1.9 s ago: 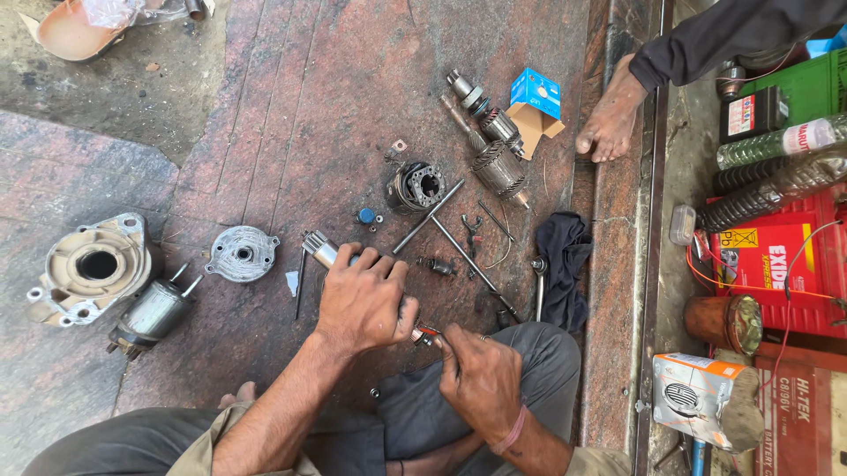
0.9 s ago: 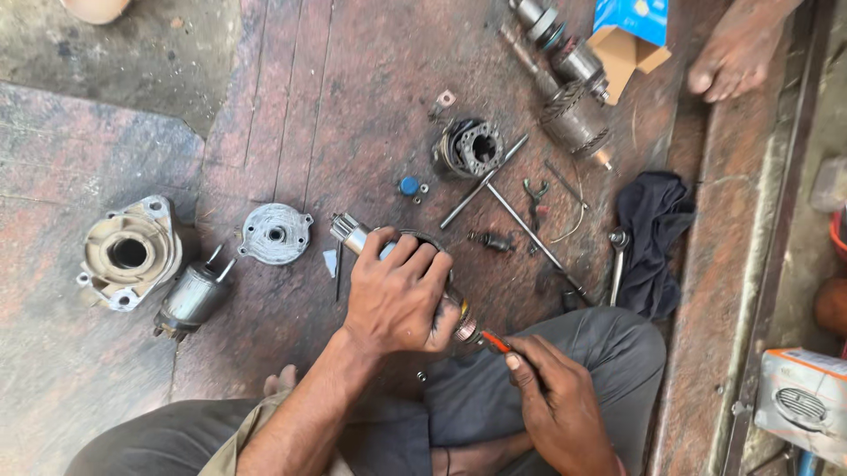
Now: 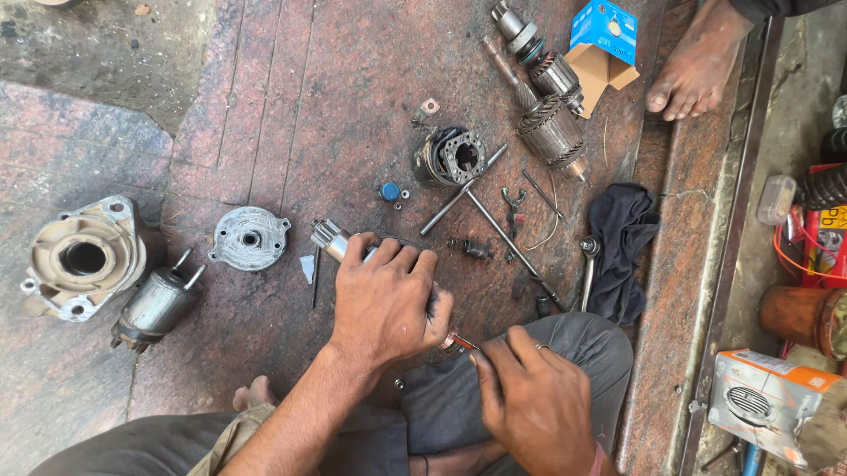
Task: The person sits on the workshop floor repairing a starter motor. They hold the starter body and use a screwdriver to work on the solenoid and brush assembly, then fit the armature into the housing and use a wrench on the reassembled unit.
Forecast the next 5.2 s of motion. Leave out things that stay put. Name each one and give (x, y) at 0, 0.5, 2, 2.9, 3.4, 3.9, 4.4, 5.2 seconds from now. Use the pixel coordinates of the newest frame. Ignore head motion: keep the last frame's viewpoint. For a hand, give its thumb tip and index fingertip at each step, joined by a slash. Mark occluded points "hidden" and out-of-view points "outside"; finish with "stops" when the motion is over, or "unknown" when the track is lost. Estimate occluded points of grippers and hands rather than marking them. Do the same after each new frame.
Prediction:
right hand: (477, 360)/(487, 357) (470, 353)/(480, 355) (475, 347)/(484, 346) (471, 346)/(477, 341) (472, 349)/(476, 343) (479, 343)/(485, 338) (476, 335)/(483, 331) (475, 343)/(479, 333)

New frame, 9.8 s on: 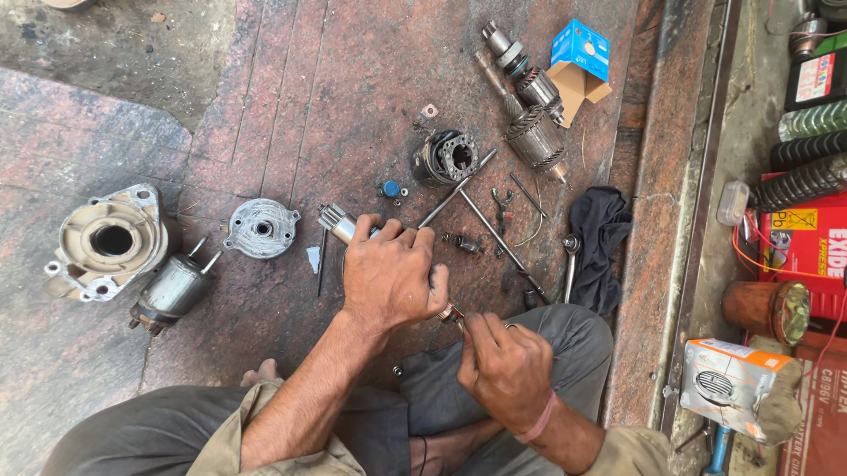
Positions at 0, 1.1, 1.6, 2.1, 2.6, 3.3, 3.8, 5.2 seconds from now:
thin orange blade tool: (459, 313) (462, 311) (457, 308) (464, 316) (459, 313) (457, 314) (452, 308) (479, 309)
left hand: (438, 269)/(417, 253) (436, 266)/(417, 247) (439, 268)/(420, 248) (431, 280)/(421, 249) (431, 281)/(421, 249) (432, 277)/(426, 248) (434, 279)/(426, 248) (426, 282)/(420, 247)
right hand: (466, 332)/(469, 325) (469, 327)/(473, 320) (461, 314)/(465, 316) (471, 325)/(475, 321) (467, 327)/(472, 321) (468, 326)/(472, 322) (458, 317)/(463, 315) (487, 319)/(481, 301)

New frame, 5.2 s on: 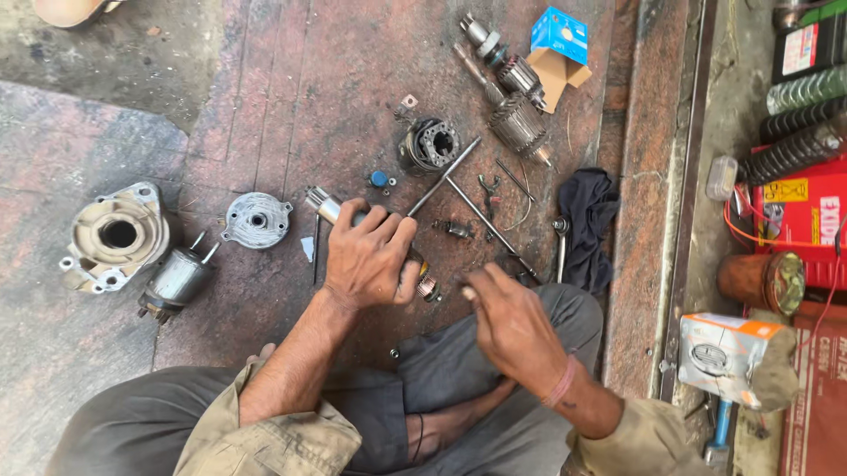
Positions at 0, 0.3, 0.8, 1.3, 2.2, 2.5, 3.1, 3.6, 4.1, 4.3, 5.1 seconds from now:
thin orange blade tool: (463, 284) (450, 289) (446, 292) (444, 287) (444, 287) (442, 289) (439, 284) (440, 289) (438, 284) (438, 288) (440, 294)
right hand: (471, 293)/(465, 277) (460, 298)/(464, 293) (456, 309)/(465, 306) (450, 305)/(458, 304) (455, 296)/(461, 295) (453, 302)/(460, 298) (443, 296)/(450, 292) (447, 305)/(454, 294) (446, 294)/(452, 294) (446, 300)/(456, 299) (453, 308)/(459, 303)

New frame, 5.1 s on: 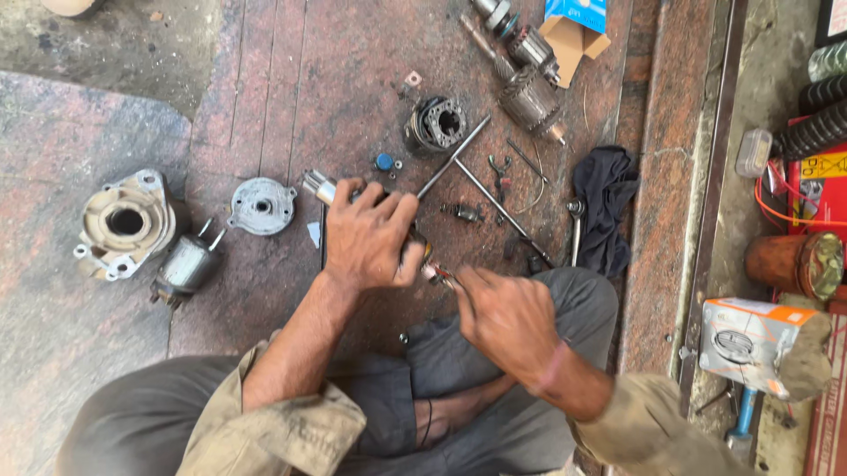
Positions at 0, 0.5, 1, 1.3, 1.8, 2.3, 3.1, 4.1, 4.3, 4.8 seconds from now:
thin orange blade tool: (447, 276) (458, 278) (448, 293) (447, 288) (448, 289) (447, 291) (440, 280) stops
left hand: (416, 243)/(404, 215) (427, 243)/(410, 217) (418, 252)/(402, 236) (419, 252)/(402, 234) (419, 251)/(401, 232) (419, 248)/(402, 229) (417, 239)/(400, 226) stops

